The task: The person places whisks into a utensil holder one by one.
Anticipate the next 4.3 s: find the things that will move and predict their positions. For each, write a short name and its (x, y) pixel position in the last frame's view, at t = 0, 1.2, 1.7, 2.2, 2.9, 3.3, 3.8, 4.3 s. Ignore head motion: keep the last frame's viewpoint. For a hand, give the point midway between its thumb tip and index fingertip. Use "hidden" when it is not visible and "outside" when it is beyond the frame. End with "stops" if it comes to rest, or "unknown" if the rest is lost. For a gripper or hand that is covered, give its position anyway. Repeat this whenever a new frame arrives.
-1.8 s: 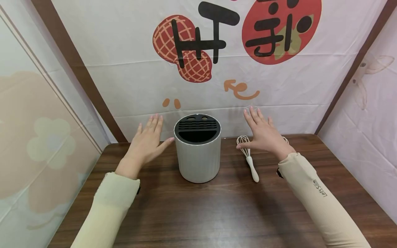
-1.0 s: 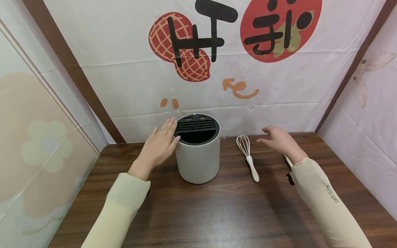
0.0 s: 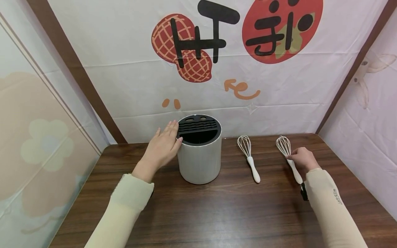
white whisk: (290, 160) (286, 157) (284, 156) (287, 157) (286, 154) (282, 148) (278, 142) (273, 139)
right hand: (280, 158) (279, 163) (279, 161) (282, 160) (281, 155) (279, 149) (275, 144) (270, 139)

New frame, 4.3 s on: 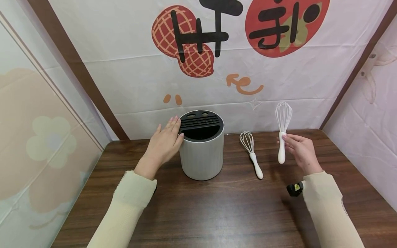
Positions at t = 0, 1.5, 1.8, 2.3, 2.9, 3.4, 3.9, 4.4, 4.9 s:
white whisk: (282, 134) (265, 117) (262, 116) (255, 113) (247, 111) (238, 110) (228, 106) (219, 104) (208, 103)
right hand: (273, 135) (256, 120) (253, 119) (246, 117) (239, 115) (229, 114) (220, 110) (210, 107) (200, 107)

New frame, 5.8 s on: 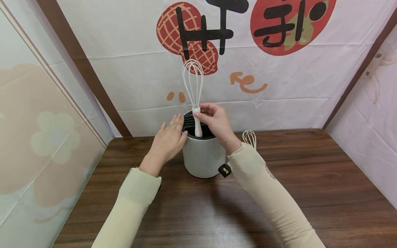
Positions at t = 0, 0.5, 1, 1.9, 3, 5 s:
white whisk: (196, 107) (192, 111) (190, 117) (210, 127) stops
right hand: (188, 110) (183, 112) (183, 115) (196, 119) (232, 123) (254, 147)

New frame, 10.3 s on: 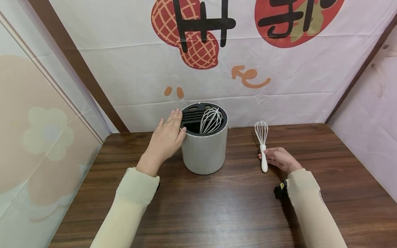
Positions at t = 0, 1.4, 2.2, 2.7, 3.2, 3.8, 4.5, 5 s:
white whisk: (262, 146) (266, 148) (268, 147) (270, 146) (267, 142) (264, 144) (262, 138) (264, 135)
right hand: (255, 151) (257, 153) (259, 153) (261, 152) (258, 148) (254, 149) (253, 144) (254, 141)

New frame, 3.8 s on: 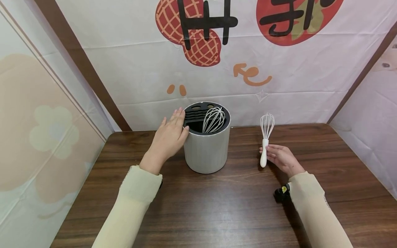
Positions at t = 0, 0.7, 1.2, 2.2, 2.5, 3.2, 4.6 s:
white whisk: (265, 141) (263, 134) (265, 131) (265, 128) (265, 127) (262, 126) (257, 122)
right hand: (255, 146) (254, 140) (255, 137) (255, 135) (254, 134) (251, 133) (245, 129)

